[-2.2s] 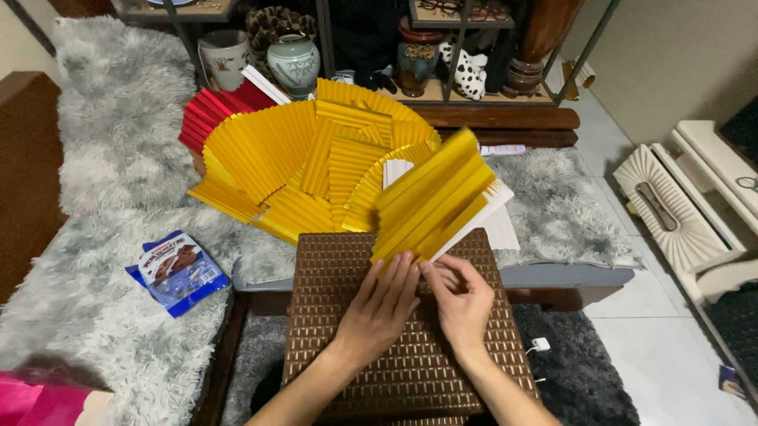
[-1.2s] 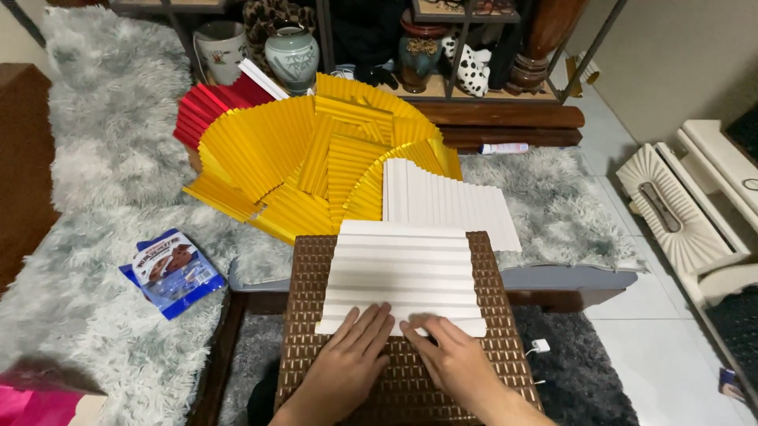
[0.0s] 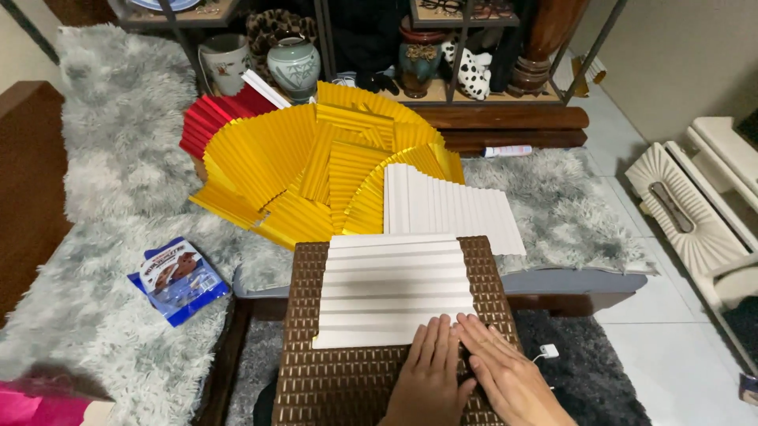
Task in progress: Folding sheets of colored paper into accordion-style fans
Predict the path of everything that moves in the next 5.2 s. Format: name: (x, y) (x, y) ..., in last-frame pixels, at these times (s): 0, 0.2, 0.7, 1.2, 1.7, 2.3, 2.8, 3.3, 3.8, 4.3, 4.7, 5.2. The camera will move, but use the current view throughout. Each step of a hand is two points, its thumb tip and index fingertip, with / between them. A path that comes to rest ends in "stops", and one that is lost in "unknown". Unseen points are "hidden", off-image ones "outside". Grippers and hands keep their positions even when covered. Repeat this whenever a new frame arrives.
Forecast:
left hand: (478, 376)/(455, 330) (409, 372)/(388, 326) (369, 382)/(356, 335) (366, 381)/(350, 331) (482, 385)/(450, 332) (389, 338)/(383, 325) (427, 314)/(428, 316) (433, 322)/(434, 315) (431, 339)/(416, 318) (417, 335)/(411, 318) (397, 328)/(387, 318) (385, 334)/(367, 306)
right hand: (473, 359)/(461, 327) (473, 361)/(459, 326) (397, 386)/(390, 333) (447, 368)/(431, 333) (472, 363)/(454, 331) (455, 351)/(451, 324) (471, 335)/(459, 321) (463, 334)/(459, 318) (465, 336)/(457, 321) (426, 333)/(423, 321) (421, 329)/(415, 305) (421, 329)/(414, 310)

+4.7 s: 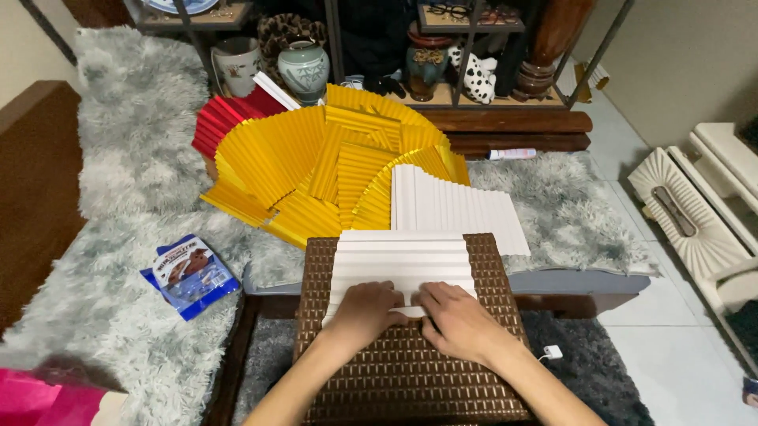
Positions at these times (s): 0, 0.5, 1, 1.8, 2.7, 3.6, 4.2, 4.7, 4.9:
left hand: (404, 319)/(395, 310) (393, 324)/(375, 298) (395, 320)/(382, 304) (384, 325)/(360, 302) (405, 323)/(396, 286) (387, 309)/(395, 285) (375, 290)/(386, 271) (372, 294)/(379, 268) (369, 291)/(378, 264)
right hand: (428, 321)/(422, 298) (428, 321)/(421, 302) (412, 316)/(416, 302) (448, 322)/(448, 306) (443, 310)/(429, 293) (437, 310)/(432, 287) (449, 301)/(436, 277) (460, 294)/(444, 261) (463, 288)/(451, 261)

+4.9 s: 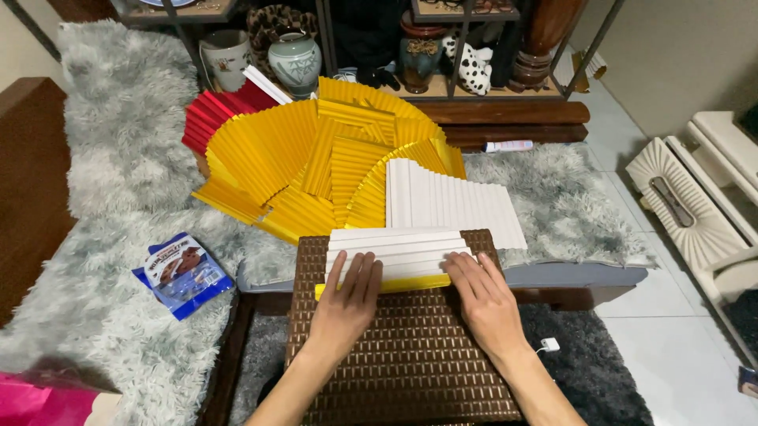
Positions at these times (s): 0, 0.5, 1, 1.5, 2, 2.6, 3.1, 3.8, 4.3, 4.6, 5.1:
pleated gold paper sheet with white back: (394, 260) (421, 255) (394, 193) (397, 255) (399, 254) (396, 255) (395, 253) (399, 255) (402, 255) (403, 248) (394, 259)
left hand: (364, 290)/(373, 263) (376, 292)/(378, 265) (428, 340)/(432, 336) (379, 323)/(390, 287) (386, 320)/(388, 287) (442, 342)/(431, 293) (365, 339)/(349, 304) (364, 341)/(352, 304) (412, 310)/(420, 299) (439, 306)/(436, 293) (430, 317)/(435, 303)
right hand: (459, 285)/(447, 258) (421, 298)/(420, 283) (429, 255)/(425, 228) (408, 317)/(399, 300) (468, 329)/(463, 296) (468, 323)/(461, 292) (458, 331)/(459, 291) (426, 328)/(418, 296) (468, 324)/(458, 299) (461, 314)/(451, 294) (464, 315)/(456, 300)

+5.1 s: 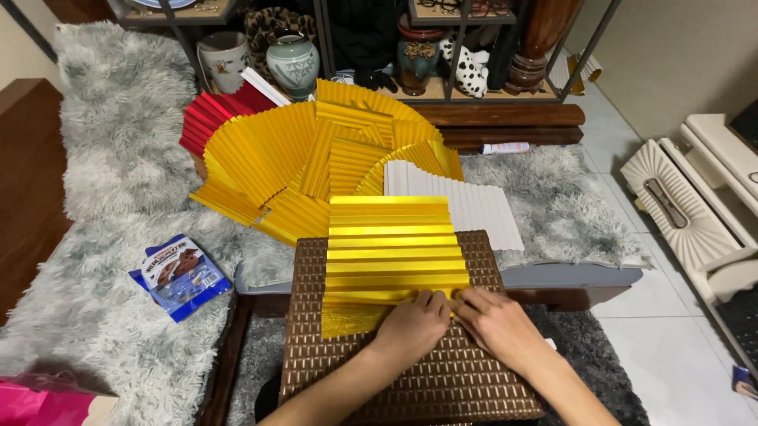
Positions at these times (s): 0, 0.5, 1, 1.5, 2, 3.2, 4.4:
left hand: (430, 318)/(434, 304) (433, 323)/(422, 307) (410, 325)/(405, 303) (385, 326)/(379, 309) (377, 322)/(364, 304) (404, 307)/(389, 293) (395, 295)/(396, 285)
right hand: (464, 315)/(455, 301) (457, 319)/(453, 308) (440, 320)/(438, 312) (418, 321)/(413, 308) (401, 317)/(401, 301) (417, 301)/(423, 297) (419, 297)/(421, 288)

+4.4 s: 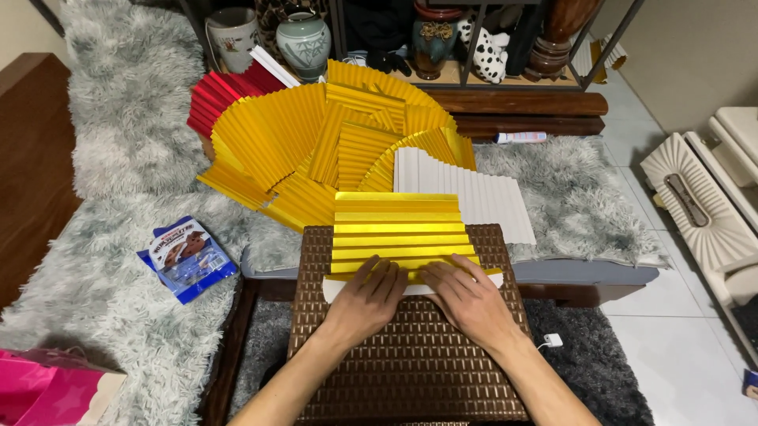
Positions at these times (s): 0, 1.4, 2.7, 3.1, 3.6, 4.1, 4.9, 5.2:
pleated gold paper sheet with white back: (403, 243) (357, 239) (383, 237) (388, 237) (405, 236) (421, 235) (437, 235) (436, 237)
left hand: (399, 285)/(400, 275) (413, 275)/(414, 263) (401, 285)/(411, 267) (402, 283)/(412, 266) (405, 286)/(411, 269) (399, 288)/(403, 260) (401, 288)/(399, 273) (397, 284)/(394, 267)
right hand: (423, 288)/(425, 279) (443, 276)/(436, 269) (439, 289)/(436, 268) stops

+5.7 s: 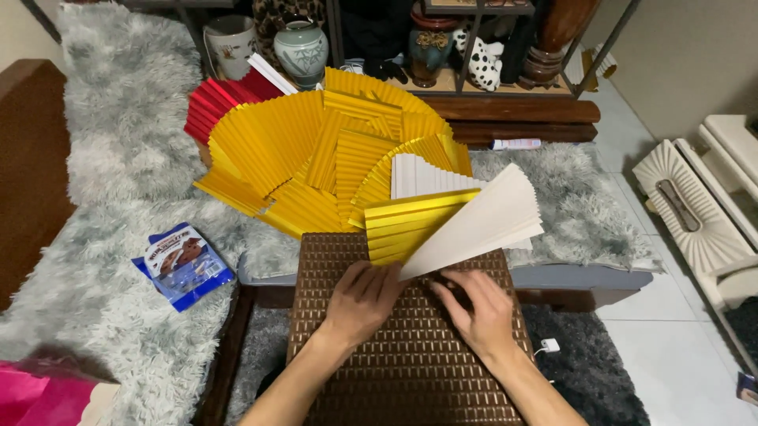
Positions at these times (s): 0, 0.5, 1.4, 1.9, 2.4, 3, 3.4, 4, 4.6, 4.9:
pleated gold paper sheet with white back: (444, 228) (423, 176) (375, 259) (393, 266) (393, 268) (401, 266) (406, 265) (407, 262) (405, 265) (413, 262)
left hand: (404, 278)/(395, 263) (442, 307)/(429, 274) (395, 268)/(403, 257) (400, 306)/(410, 283) (420, 333)/(410, 290) (434, 309)/(434, 266) (393, 297)/(379, 261) (387, 317)/(385, 268) (389, 297)/(383, 262) (389, 301)/(384, 271)
right hand: (437, 287)/(445, 273) (442, 262)/(452, 244) (452, 258)/(444, 250) (452, 305)/(439, 292) (465, 313)/(436, 296) (455, 326)/(444, 309) (457, 323)/(442, 306) (372, 337)/(365, 275) (387, 333)/(384, 269) (391, 344)/(383, 276)

